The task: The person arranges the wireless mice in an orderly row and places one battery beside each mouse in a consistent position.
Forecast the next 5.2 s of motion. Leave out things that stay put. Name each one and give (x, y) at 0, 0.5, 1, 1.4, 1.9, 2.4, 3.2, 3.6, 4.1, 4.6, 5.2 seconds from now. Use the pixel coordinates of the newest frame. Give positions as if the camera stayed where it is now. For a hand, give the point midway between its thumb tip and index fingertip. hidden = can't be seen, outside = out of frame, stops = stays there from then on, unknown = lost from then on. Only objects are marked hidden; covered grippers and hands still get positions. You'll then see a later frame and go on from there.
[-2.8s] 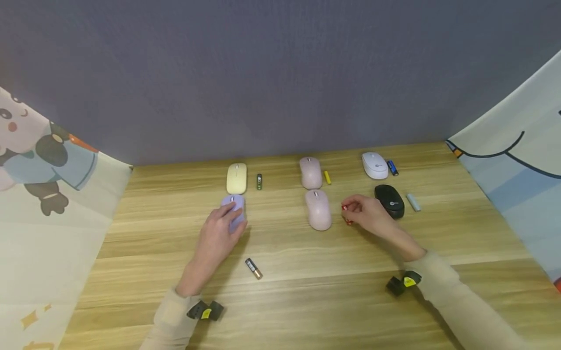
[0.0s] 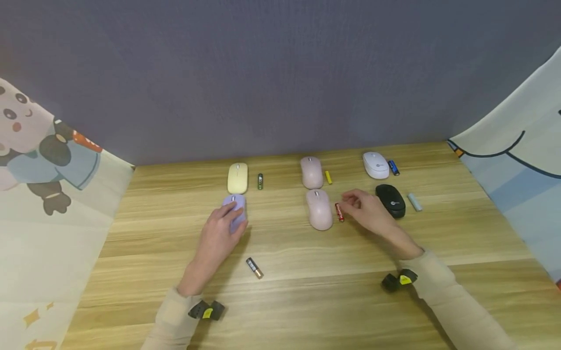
black and copper battery: (254, 267) (254, 267) (254, 267) (254, 267) (254, 267) (254, 267) (254, 266) (257, 255) (255, 234) (255, 216) (259, 214)
left hand: (245, 218) (245, 218) (246, 222) (247, 235) (254, 254) (259, 266) (260, 269) (262, 258) (260, 236) (261, 219) (264, 217)
right hand: (345, 201) (360, 193) (375, 191) (378, 193) stops

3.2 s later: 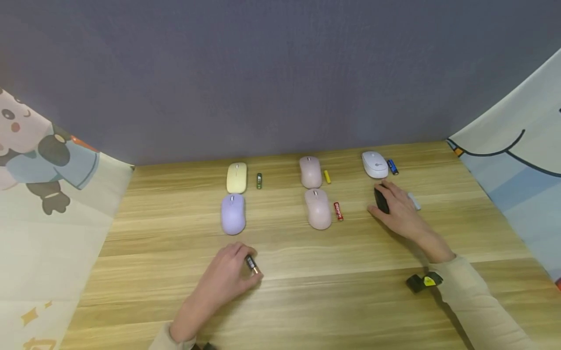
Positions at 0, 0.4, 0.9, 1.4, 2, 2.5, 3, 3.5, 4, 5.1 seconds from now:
black and copper battery: (252, 265) (255, 255) (253, 234) (253, 216) (257, 213) stops
left hand: (259, 268) (261, 257) (259, 236) (259, 218) (262, 216) stops

